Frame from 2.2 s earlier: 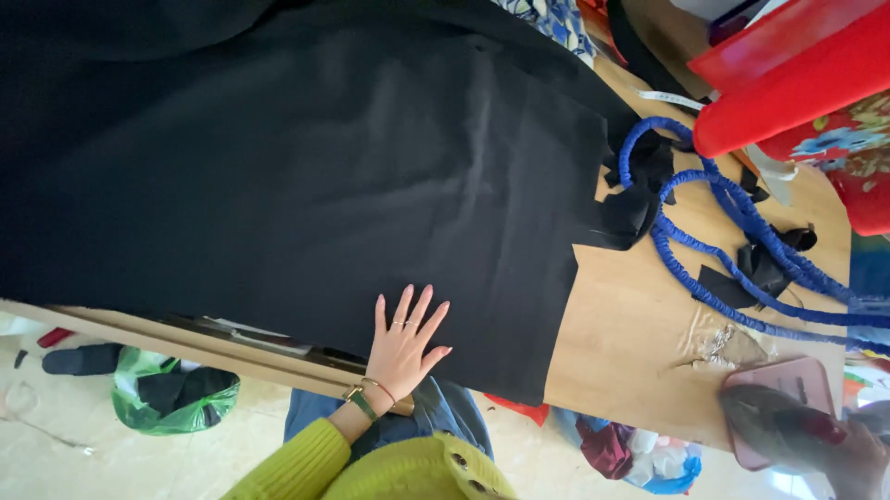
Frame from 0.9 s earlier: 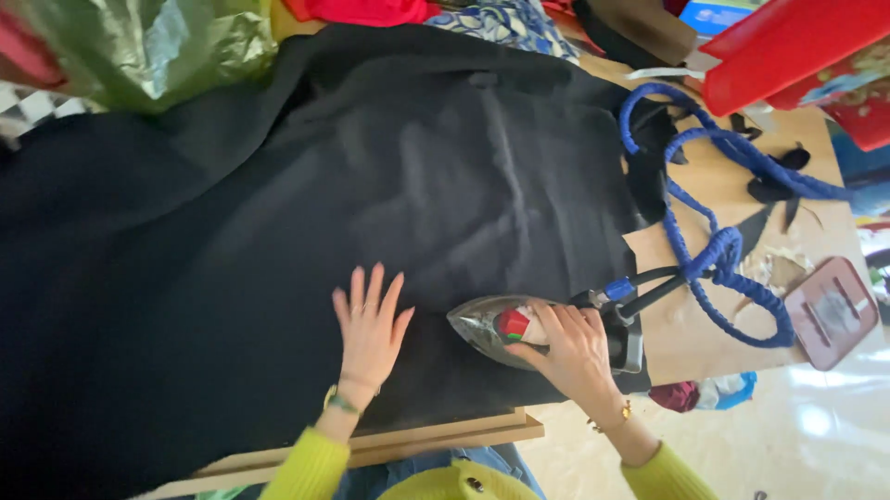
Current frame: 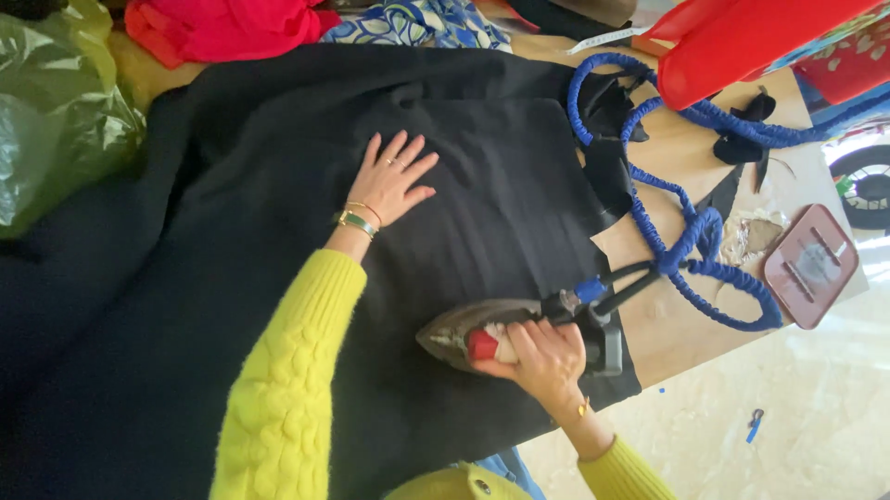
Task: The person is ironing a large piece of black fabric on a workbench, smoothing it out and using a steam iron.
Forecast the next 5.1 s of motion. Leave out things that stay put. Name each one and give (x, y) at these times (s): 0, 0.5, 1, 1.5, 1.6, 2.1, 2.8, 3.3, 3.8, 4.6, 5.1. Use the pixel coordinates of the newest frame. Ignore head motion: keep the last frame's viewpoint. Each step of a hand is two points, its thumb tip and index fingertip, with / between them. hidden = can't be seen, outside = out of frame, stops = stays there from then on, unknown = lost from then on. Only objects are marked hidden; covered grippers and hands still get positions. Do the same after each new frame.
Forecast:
steam iron with red button: (512, 337) (483, 248) (486, 241) (493, 391) (494, 386) (480, 266) (477, 339) (489, 338) (491, 241) (497, 387) (501, 342)
left hand: (433, 191)/(436, 157) (317, 341)/(291, 306) (236, 396)/(197, 370) (316, 342)/(284, 311) (315, 336)/(284, 304) (314, 333)/(284, 301) (313, 334)/(282, 301) (311, 338)/(282, 303) (305, 339)/(272, 306) unknown
right hand: (477, 360)/(517, 339) (447, 228)/(493, 222) (450, 206)/(486, 202) (460, 387)/(498, 365) (459, 381)/(498, 361) (441, 231)/(486, 235) (439, 320)/(483, 313) (451, 320)/(492, 316) (449, 206)/(492, 204) (449, 393)/(488, 363) (459, 338)/(498, 316)

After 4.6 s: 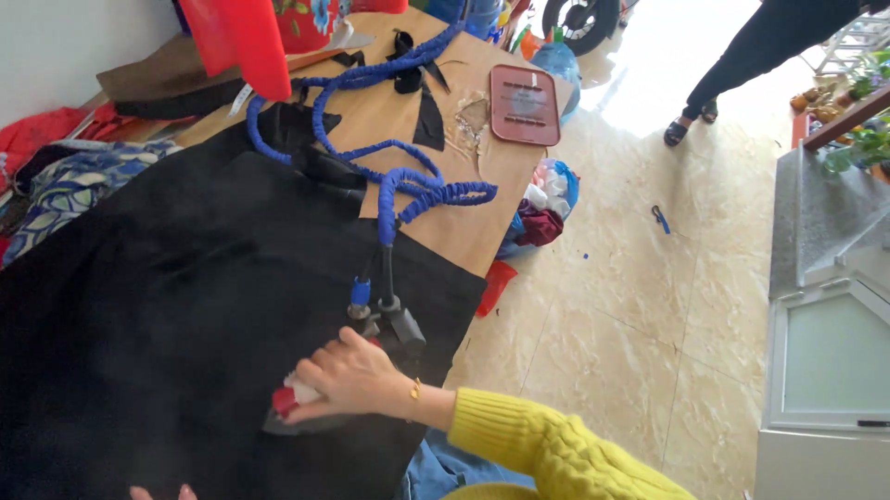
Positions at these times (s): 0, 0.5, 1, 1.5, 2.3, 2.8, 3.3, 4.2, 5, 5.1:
steam iron with red button: (331, 383) (307, 351) (268, 313) (256, 304) (335, 365) (329, 445) (156, 436) outside (175, 421) (156, 410)
right hand: (286, 423)/(314, 374) (258, 380)/(290, 336) (214, 341)/(241, 303) (197, 322)/(223, 283) (313, 391)/(316, 352) (317, 489)/(317, 441) (92, 481)/(112, 425) outside/(268, 493) (117, 455)/(135, 409) (86, 438)/(108, 393)

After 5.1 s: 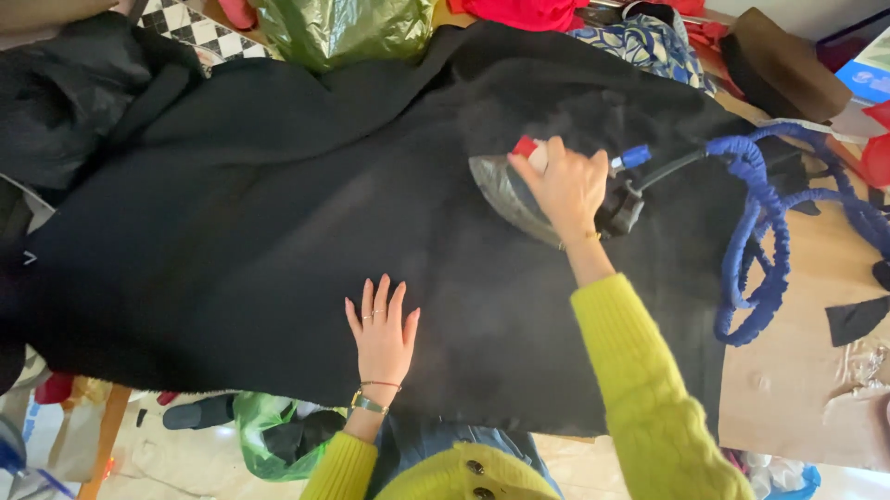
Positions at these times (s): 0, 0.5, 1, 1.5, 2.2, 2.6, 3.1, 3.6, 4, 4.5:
steam iron with red button: (542, 197) (528, 252) (501, 297) (493, 176) (487, 309) (521, 292) (573, 175) (567, 248) (573, 362) (580, 224)
left hand: (418, 309)/(404, 285) (416, 308)/(399, 284) (411, 306)/(394, 281) (414, 306)/(395, 282) (398, 308)/(378, 280) (400, 308)/(383, 279) (404, 306)/(386, 280) (412, 305)/(389, 281) (414, 306)/(395, 282) (505, 372)/(498, 331)
right hand: (512, 160)/(551, 160) (493, 229)/(532, 224) (462, 285)/(505, 281) (458, 141)/(496, 139) (450, 308)/(491, 293) (484, 286)/(528, 279) (547, 136)/(586, 145) (533, 229)/(574, 224) (536, 365)/(580, 361) (542, 197)/(586, 195)

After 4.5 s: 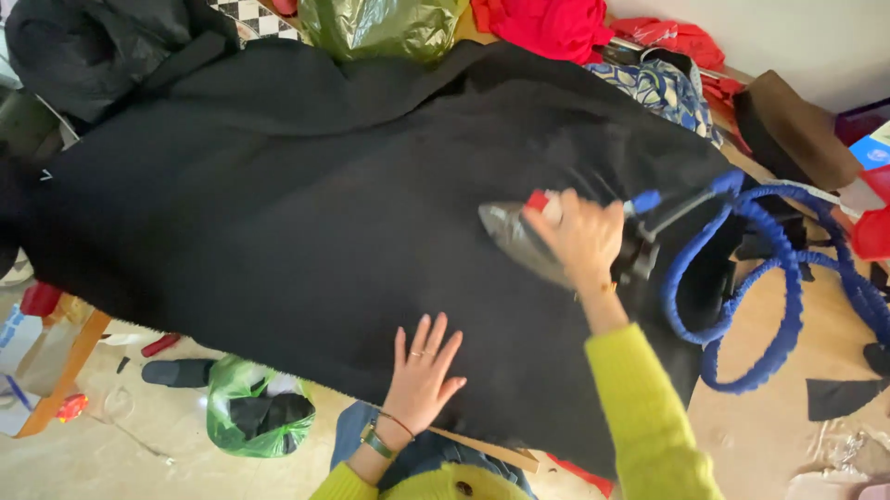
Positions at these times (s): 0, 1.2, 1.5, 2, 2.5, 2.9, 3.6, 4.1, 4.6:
steam iron with red button: (556, 242) (556, 215) (559, 208) (557, 264) (590, 428) (660, 372) (624, 448) (629, 395) (644, 273)
left hand: (461, 376)/(460, 332) (450, 392)/(455, 359) (451, 391)/(451, 372) (453, 382)/(450, 375) (484, 386)/(493, 346) (481, 401)/(500, 358) (493, 405)/(506, 360) (490, 398)/(502, 351) (475, 410)/(494, 363)
right hand: (524, 209)/(567, 215) (534, 172)/(572, 193) (537, 164)/(576, 180) (531, 238)/(570, 241) (553, 431)/(594, 430) (631, 357)/(673, 360) (587, 459)/(627, 448) (595, 385)/(637, 390) (626, 228)/(663, 253)

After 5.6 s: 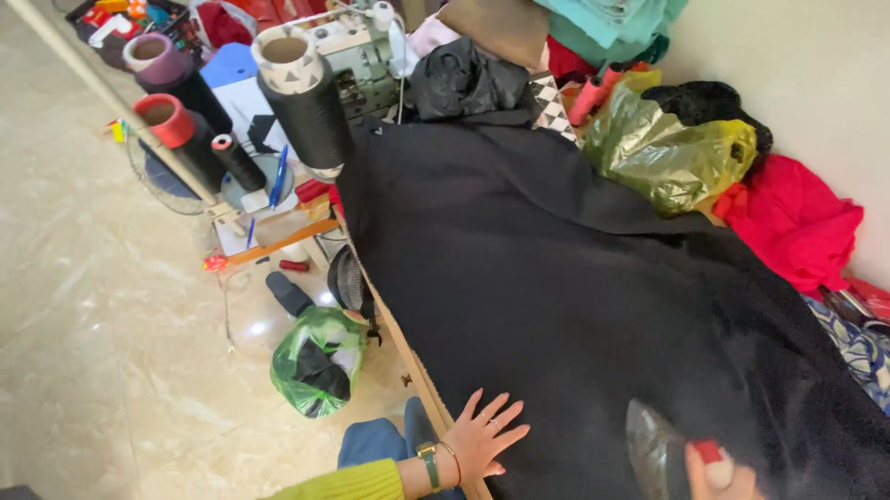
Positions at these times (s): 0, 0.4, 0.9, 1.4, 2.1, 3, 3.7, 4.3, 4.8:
steam iron with red button: (684, 461) (743, 428) (744, 405) (717, 380) (646, 484) (737, 421) (663, 459) (639, 453) (696, 365)
left hand: (507, 476)/(531, 428) (495, 480)/(521, 435) (485, 487)/(508, 443) (490, 491)/(510, 447) (511, 486)/(529, 431) (521, 467)/(549, 419) (536, 450)/(554, 415) (534, 424)/(540, 400) (501, 429)/(520, 391)
right hand: (696, 436)/(732, 475) (753, 376)/(791, 419) (756, 365)/(793, 406) (727, 346)/(758, 375) (630, 444)/(671, 476) (735, 373)/(772, 415) (643, 424)/(682, 460) (612, 423)/(656, 453) (695, 316)/(724, 355)

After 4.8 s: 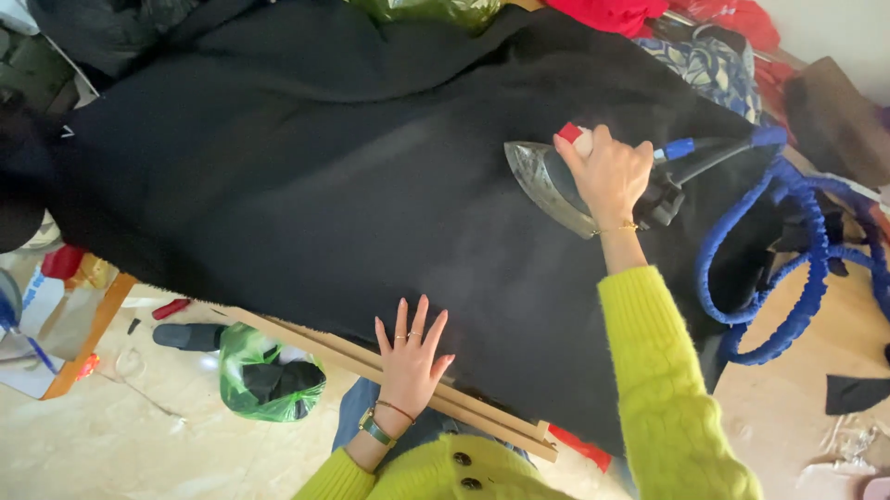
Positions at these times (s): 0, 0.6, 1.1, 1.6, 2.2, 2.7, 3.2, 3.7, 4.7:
steam iron with red button: (578, 185) (565, 351) (679, 359) (710, 335) (678, 435) (707, 345) (679, 377) (705, 450) outside
left hand: (452, 352)/(447, 312) (484, 331)/(482, 304) (507, 352)/(508, 318) (530, 384)/(538, 349) (555, 395)/(560, 360) (547, 397)/(554, 363) (537, 391)/(541, 359) (548, 383)/(543, 342) (555, 385)/(541, 339)
right hand: (557, 138)/(596, 159) (520, 346)/(566, 346) (652, 367)/(692, 364) (678, 321)/(721, 324) (639, 442)/(684, 436) (677, 324)/(721, 330) (638, 372)/(683, 367) (702, 441)/(707, 446) outside

